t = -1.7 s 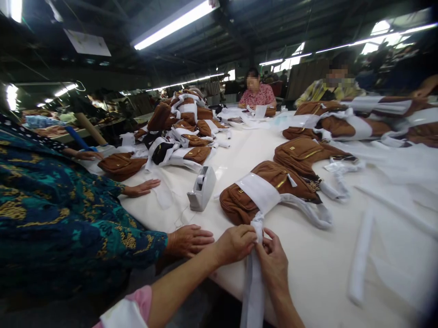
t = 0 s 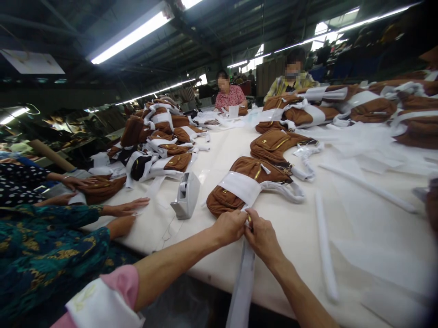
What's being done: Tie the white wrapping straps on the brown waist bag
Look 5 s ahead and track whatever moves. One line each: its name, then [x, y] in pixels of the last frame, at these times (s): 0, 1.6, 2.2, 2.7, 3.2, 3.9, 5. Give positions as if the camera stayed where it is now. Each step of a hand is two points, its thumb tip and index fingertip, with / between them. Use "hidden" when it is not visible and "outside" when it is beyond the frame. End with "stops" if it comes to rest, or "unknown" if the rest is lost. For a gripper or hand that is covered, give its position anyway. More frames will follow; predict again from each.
long white wrapped strap: [243, 278] [250, 256] [249, 263] [259, 269] [261, 276] [262, 282] [264, 287]
partly rolled white wrapping sheet: [325, 246] hidden [314, 200] [297, 202] stops
left hand: [242, 228]/[244, 223] [252, 220]/[253, 221] [254, 219]/[253, 220] [265, 218]/[267, 221] [269, 232]/[267, 234] [267, 233]/[265, 233] [264, 226]/[264, 227]

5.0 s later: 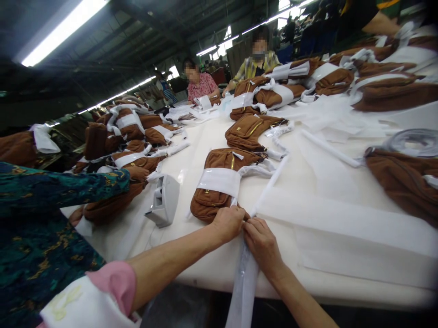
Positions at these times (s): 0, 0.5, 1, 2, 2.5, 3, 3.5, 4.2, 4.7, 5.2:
long white wrapped strap: [244, 281] [244, 272] [243, 268] [245, 272] [245, 273] [246, 265] [246, 265] [247, 265] [245, 272] [246, 275]
left hand: [241, 218]/[242, 218] [230, 249]/[240, 245] [232, 222]/[234, 219] [237, 223]/[232, 219] [240, 223]/[233, 222] [239, 217]/[234, 215] [238, 215]/[235, 212] [239, 214]/[239, 209] [237, 216]/[238, 213] [241, 212]/[238, 214]
right hand: [246, 229]/[241, 230] [248, 223]/[242, 215] [241, 220]/[237, 216] [239, 224]/[239, 222] [247, 231]/[238, 227] [243, 231]/[235, 225] [242, 229]/[236, 220] [241, 231]/[236, 223] [238, 236]/[235, 233] [237, 241]/[234, 234]

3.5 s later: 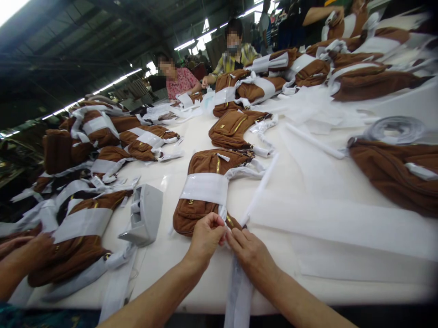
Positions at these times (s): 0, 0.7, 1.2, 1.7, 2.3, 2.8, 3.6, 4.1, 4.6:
brown waist bag: [205, 189] [207, 187] [206, 188] [207, 187] [207, 188] [207, 187] [208, 188] [198, 193] [196, 194]
long white wrapped strap: [240, 289] [241, 287] [239, 295] [240, 299] [241, 298] [240, 299] [244, 292] [236, 303] [234, 301]
left hand: [227, 229]/[222, 225] [227, 226]/[227, 220] [226, 228]/[226, 224] [229, 224]/[227, 226] [218, 235]/[225, 232] [223, 230]/[227, 229] [219, 231]/[222, 232] [209, 240]/[211, 241] [219, 232]/[223, 238]
right hand: [232, 243]/[225, 233] [231, 245]/[225, 236] [228, 252]/[225, 248] [229, 257]/[224, 248] [233, 249]/[223, 239] [231, 246]/[224, 238] [241, 240]/[231, 226] [233, 243]/[235, 221] unknown

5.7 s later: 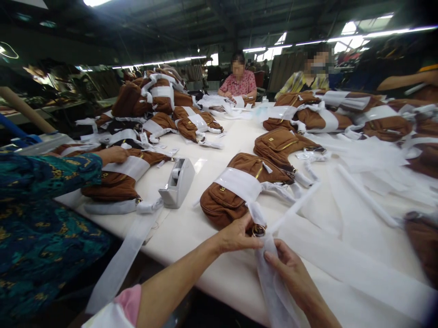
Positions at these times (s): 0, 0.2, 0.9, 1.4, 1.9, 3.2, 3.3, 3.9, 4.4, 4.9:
brown waist bag: [240, 185] [238, 184] [238, 184] [238, 181] [238, 179] [230, 181] [230, 181] stops
long white wrapped strap: [275, 287] [268, 283] [258, 282] [250, 265] [251, 239] [240, 251] [235, 259] [227, 262] [227, 262] [220, 268]
small white wrapping piece: hidden hidden hidden hidden [350, 175] [343, 204] [297, 206] [255, 213] [248, 213] [242, 215]
left hand: [266, 245]/[267, 225] [263, 244]/[264, 220] [257, 234]/[257, 223] [249, 228]/[248, 217] [250, 226]/[245, 217] [242, 223]/[239, 211] [239, 223]/[237, 210] [237, 222]/[231, 204] [240, 227]/[226, 200] [237, 230]/[228, 204]
right hand: [267, 252]/[263, 240] [262, 245]/[262, 230] [255, 237]/[259, 225] [286, 229]/[286, 215] [350, 183]/[345, 180] [339, 208]/[341, 203] [298, 208]/[299, 208] [248, 211]/[248, 209] [242, 213]/[242, 205] [243, 213]/[245, 208]

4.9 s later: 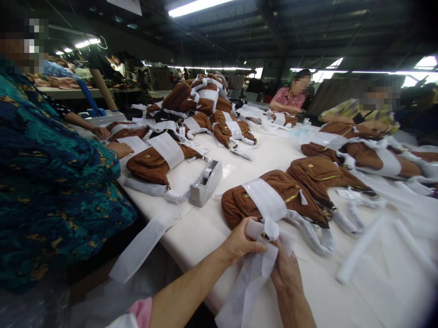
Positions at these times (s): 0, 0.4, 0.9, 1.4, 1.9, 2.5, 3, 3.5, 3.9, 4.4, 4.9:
long white wrapped strap: [246, 287] [246, 287] [240, 286] [237, 293] [234, 296] [237, 295] [238, 297] [241, 290] [252, 301] [247, 310] [250, 302]
small white wrapping piece: [274, 237] [273, 238] [273, 240] [271, 237] [266, 239] [264, 238] [266, 238] [270, 235] [271, 239] [272, 241] [273, 243]
left hand: [270, 252]/[259, 220] [272, 248]/[266, 231] [269, 246]/[266, 235] [277, 251]/[272, 247] [270, 257]/[275, 252] [274, 254]/[274, 246] [276, 258]/[273, 254] [270, 246]/[271, 242] [269, 250]/[272, 233] [268, 251]/[275, 236] [268, 253]/[273, 233]
right hand: [276, 235]/[275, 230] [281, 247]/[275, 238] [289, 261]/[305, 237] [283, 252]/[277, 254] [271, 245]/[263, 225] [284, 247]/[276, 241] [273, 238]/[266, 236] [285, 241]/[287, 235] [273, 239]/[273, 249] [286, 240]/[282, 249] [280, 245]/[279, 252]

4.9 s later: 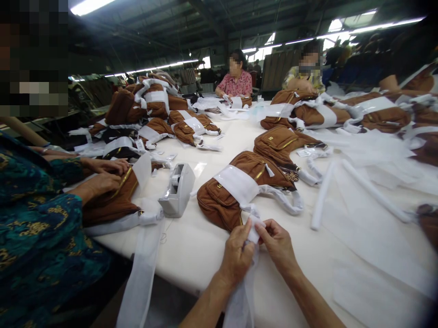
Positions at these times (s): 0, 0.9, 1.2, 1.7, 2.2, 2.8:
brown waist bag: [237, 184] [231, 187] [229, 188] [229, 188] [232, 188] [233, 188]
long white wrapped strap: [243, 296] [240, 283] [239, 283] [238, 292] stops
small white wrapping piece: [252, 227] [242, 223] [240, 226] [239, 226] [237, 228] [238, 229]
left hand: [249, 239]/[249, 218] [247, 232]/[249, 229] [245, 233]/[247, 226] [244, 232]/[245, 226] [239, 230]/[244, 226] [240, 231]/[244, 226]
right hand: [257, 226]/[259, 232] [244, 224]/[248, 216] [254, 230]/[258, 220] [242, 252]/[243, 248] [246, 241]/[249, 250] [242, 234]/[249, 236]

